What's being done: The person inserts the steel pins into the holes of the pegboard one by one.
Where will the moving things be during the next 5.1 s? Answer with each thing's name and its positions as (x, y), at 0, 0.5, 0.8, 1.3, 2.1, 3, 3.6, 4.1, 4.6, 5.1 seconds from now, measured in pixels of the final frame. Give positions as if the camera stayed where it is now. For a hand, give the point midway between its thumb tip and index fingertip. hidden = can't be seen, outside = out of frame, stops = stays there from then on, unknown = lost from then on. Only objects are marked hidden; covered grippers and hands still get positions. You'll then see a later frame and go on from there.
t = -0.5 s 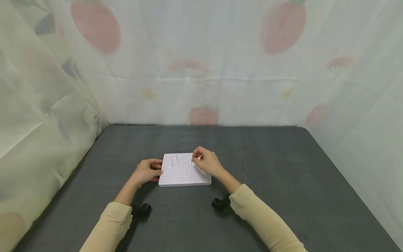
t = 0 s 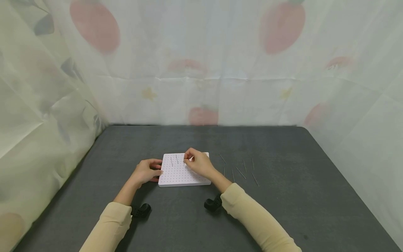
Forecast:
right hand: (180, 161) (176, 162) (175, 162) (173, 163) (173, 164) (186, 159) (205, 153) (224, 150) (237, 153) (246, 158)

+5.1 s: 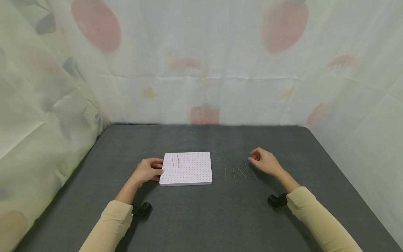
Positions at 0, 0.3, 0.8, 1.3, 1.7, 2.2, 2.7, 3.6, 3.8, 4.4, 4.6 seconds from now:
thin steel pin: (254, 163) (254, 163) (254, 163) (254, 162) (253, 161) (252, 160) (251, 161) (250, 159) (246, 157) hidden hidden
right hand: (247, 158) (250, 161) (250, 163) (251, 162) (250, 161) (250, 162) (249, 162) (247, 158) (243, 155) (230, 152) (224, 152)

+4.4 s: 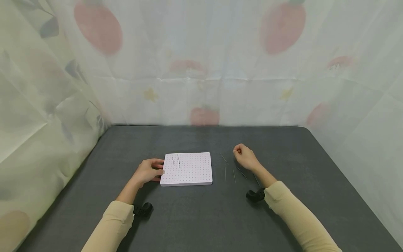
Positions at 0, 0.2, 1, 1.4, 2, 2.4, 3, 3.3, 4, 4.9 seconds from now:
thin steel pin: hidden hidden (207, 157) (199, 157) (188, 157) (186, 157) (182, 157) stops
right hand: (230, 152) (224, 152) (204, 154) (196, 154) (185, 154) (182, 154) (178, 154) (178, 156) (179, 156) (200, 152)

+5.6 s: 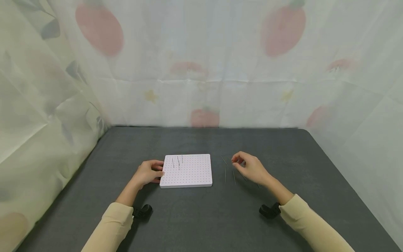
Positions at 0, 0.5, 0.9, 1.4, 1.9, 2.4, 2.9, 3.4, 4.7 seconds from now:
thin steel pin: hidden hidden (257, 182) (257, 182) (256, 180) (254, 178) (254, 180) (254, 180) (240, 171)

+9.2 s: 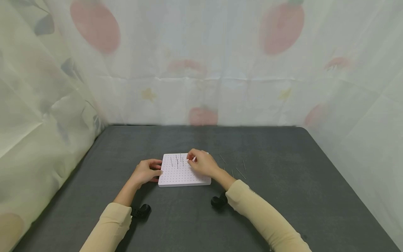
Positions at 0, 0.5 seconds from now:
right hand: (184, 161) (195, 157)

